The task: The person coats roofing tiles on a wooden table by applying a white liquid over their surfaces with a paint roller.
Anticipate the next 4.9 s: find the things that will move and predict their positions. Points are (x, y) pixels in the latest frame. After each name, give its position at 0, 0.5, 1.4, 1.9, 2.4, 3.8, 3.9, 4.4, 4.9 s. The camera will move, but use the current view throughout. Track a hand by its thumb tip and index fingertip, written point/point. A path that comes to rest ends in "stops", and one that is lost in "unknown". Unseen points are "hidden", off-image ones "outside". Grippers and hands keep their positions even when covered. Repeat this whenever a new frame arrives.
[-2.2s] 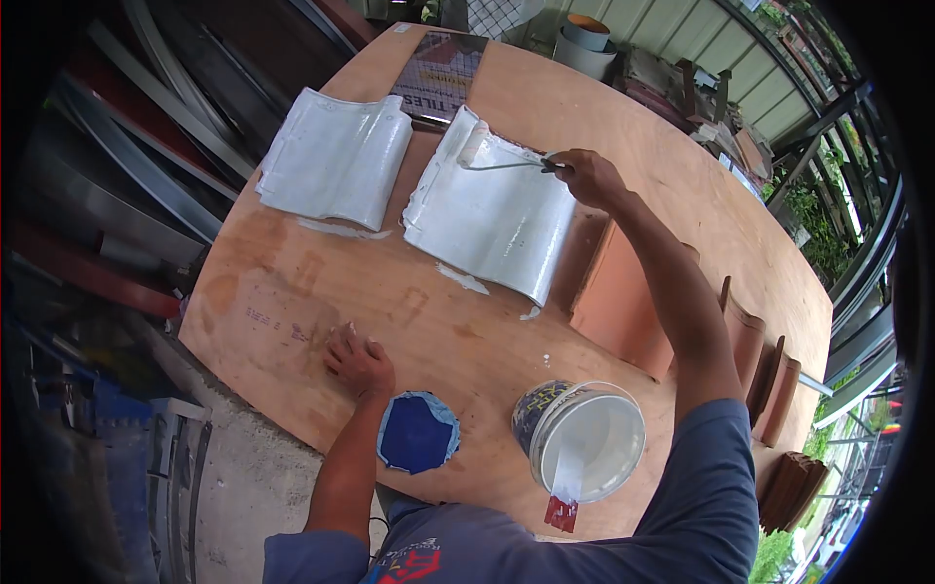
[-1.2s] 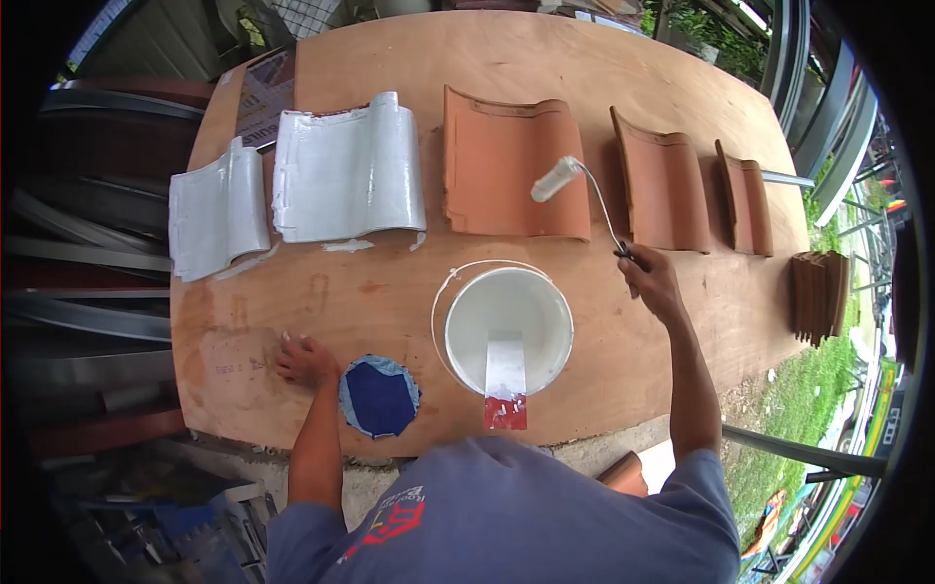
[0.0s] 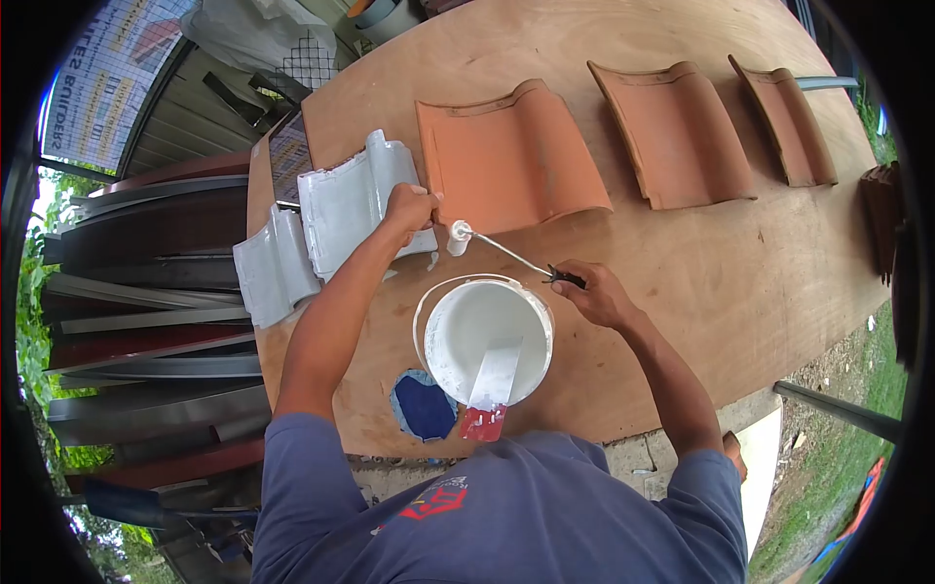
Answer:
small paint roller with black handle: (459, 238) (510, 212) (629, 201) (564, 198) (453, 229) (457, 212) (458, 225) (521, 153) (466, 100)
left hand: (442, 195)/(438, 208) (430, 166)/(424, 181) (433, 176)/(426, 187) (444, 220)/(443, 222) (404, 363)/(398, 352) (411, 371)/(401, 358) stops
right hand: (557, 286)/(557, 276) (617, 246)/(617, 237) (710, 270)/(706, 272) (681, 228)/(673, 218) (550, 213)/(542, 213) (557, 232)/(557, 239) (552, 242)/(552, 248) (572, 229)/(574, 229) (556, 111)/(552, 102)

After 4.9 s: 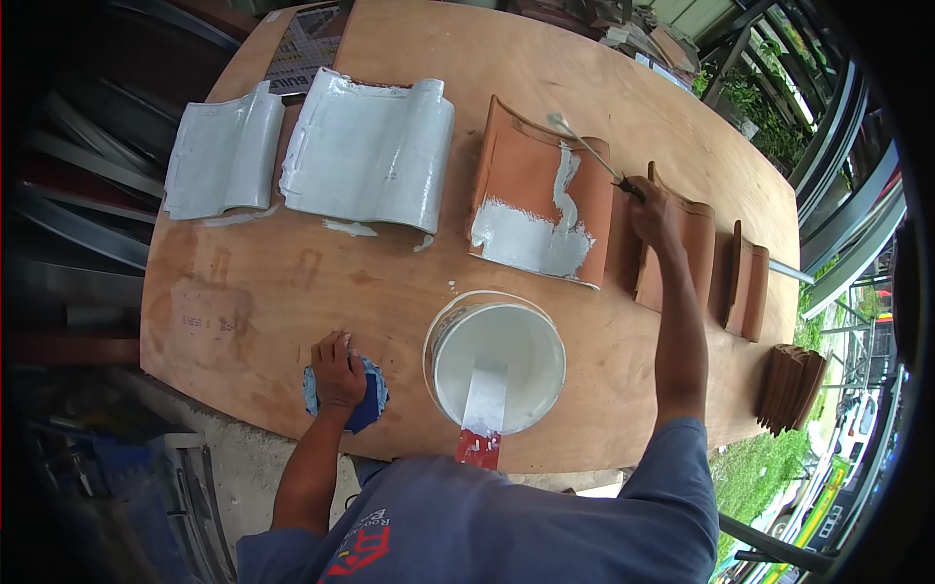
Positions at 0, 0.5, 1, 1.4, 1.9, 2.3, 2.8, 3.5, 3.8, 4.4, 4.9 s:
small paint roller with black handle: (560, 124) (516, 134) (524, 137) (586, 165) (517, 168) (586, 193) (586, 153) (573, 259) (590, 252) (592, 157) (567, 269)
right hand: (628, 192)/(627, 182) (603, 165)/(600, 156) (608, 168)/(605, 160) (671, 189)/(666, 185) (605, 198)/(604, 193) (676, 229)/(672, 222) (589, 220)/(584, 225) (581, 357)/(575, 354) (586, 339)/(574, 339) (593, 223)/(589, 235) (563, 359)/(561, 360)

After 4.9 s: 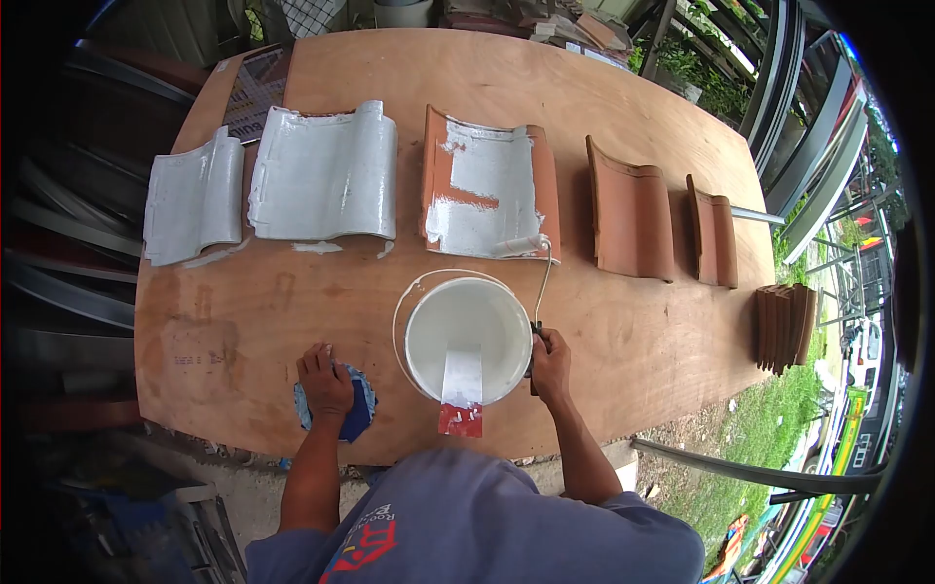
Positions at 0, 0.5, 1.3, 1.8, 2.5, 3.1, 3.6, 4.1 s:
small paint roller with black handle: (520, 245) (525, 136) (524, 272) (506, 250) (563, 245) (527, 168) (533, 157) (548, 265)
right hand: (534, 331)/(533, 333) (531, 189)/(529, 197) (540, 355)/(538, 357) (597, 267)/(588, 264) (639, 287)/(642, 285) (545, 226)/(538, 235) (556, 214)/(544, 221) (579, 347)/(564, 352)

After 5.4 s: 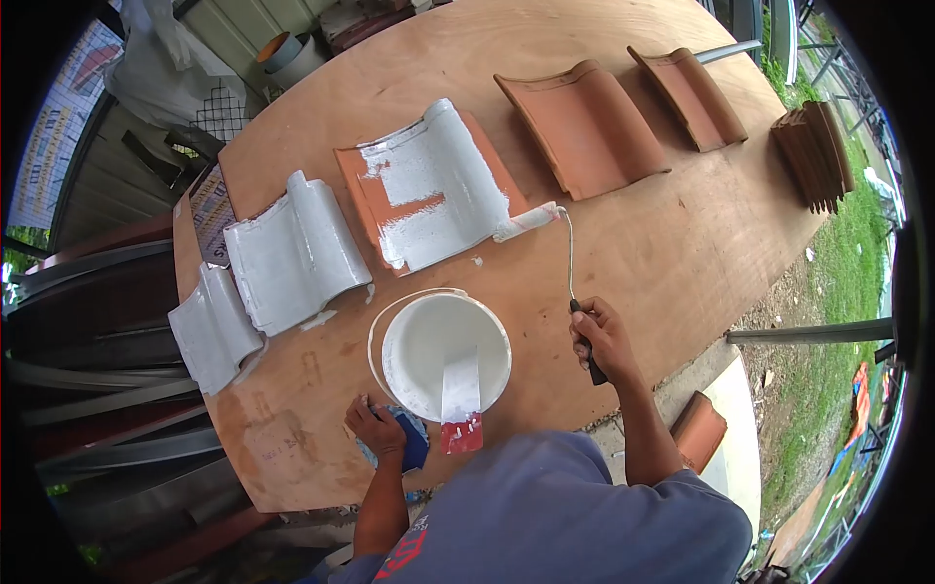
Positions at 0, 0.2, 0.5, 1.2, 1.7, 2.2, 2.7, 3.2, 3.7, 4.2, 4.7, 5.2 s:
small paint roller with black handle: (527, 222) (519, 205) (464, 136) (479, 121) (497, 127) (527, 188) (533, 195) (493, 124) (541, 225) (482, 140) (498, 225) (402, 222)
right hand: (576, 313)/(572, 315) (572, 297)/(581, 288) (516, 206)/(514, 196) (509, 198)/(514, 189) (519, 197)/(523, 197) (548, 259)/(555, 258) (556, 279)/(561, 274) (520, 195)/(524, 190) (580, 313)/(582, 303) (523, 209)/(519, 201) (586, 293)/(584, 279) (477, 177)/(466, 174)

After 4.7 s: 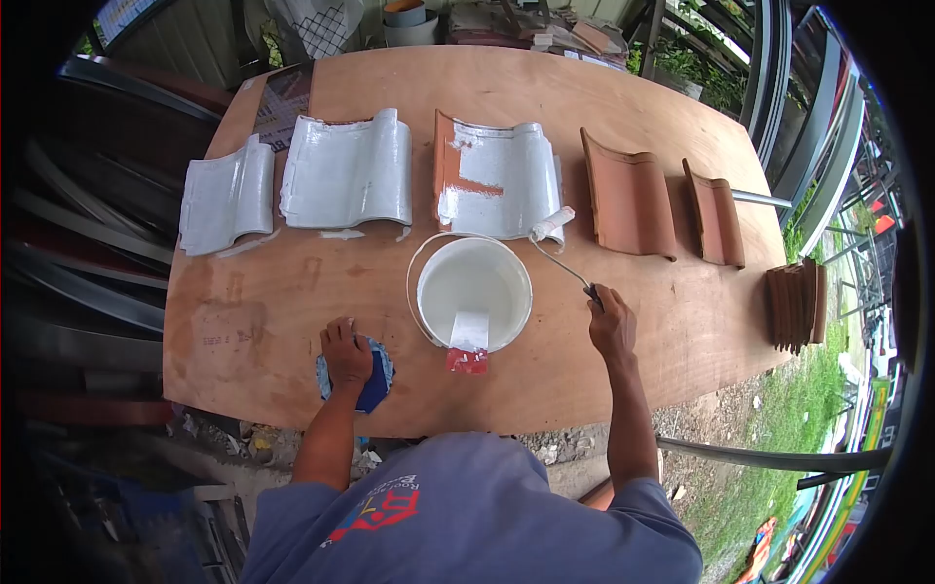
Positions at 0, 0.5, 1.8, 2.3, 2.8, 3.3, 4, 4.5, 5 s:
small paint roller with black handle: (551, 223) (465, 192) (451, 172) (489, 178) (458, 165) (450, 159) (462, 147) (454, 132) (511, 141)
right hand: (593, 303)/(596, 291) (544, 187)/(536, 182) (528, 175)/(521, 168) (558, 175)/(555, 174) (532, 170)/(528, 165) (526, 156)/(523, 154) (535, 143)/(531, 139) (523, 124)/(521, 122) (575, 124)/(570, 121)

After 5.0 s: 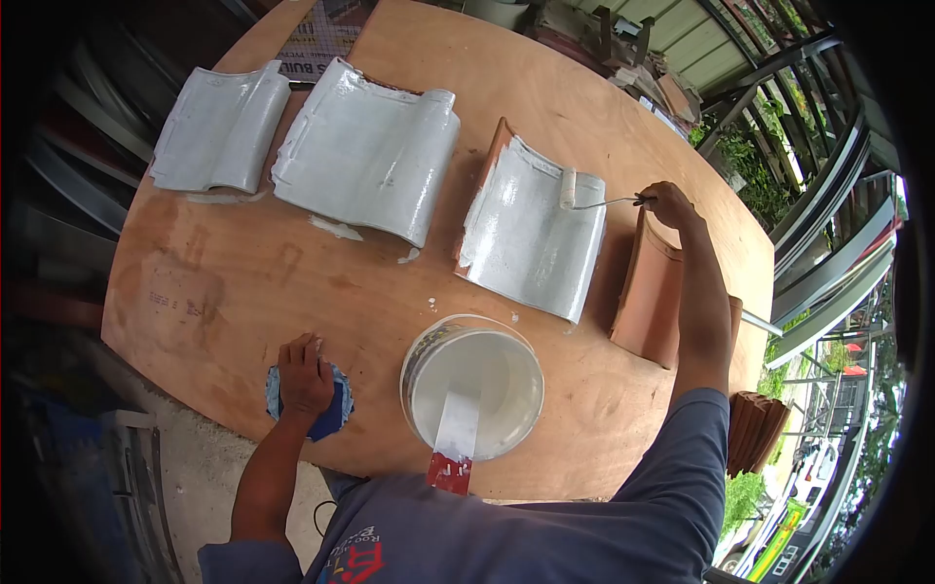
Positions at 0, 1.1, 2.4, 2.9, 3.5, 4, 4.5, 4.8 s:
small paint roller with black handle: (568, 188) (520, 120) (510, 156) (496, 161) (486, 175) (493, 234) (456, 282) (488, 286)
right hand: (645, 205)/(641, 199) (561, 187)/(558, 198) (606, 183)/(609, 180) (545, 121)/(545, 117) (514, 133)/(521, 135) (522, 196)/(521, 194) (489, 257)/(488, 252) (545, 260)/(548, 258)

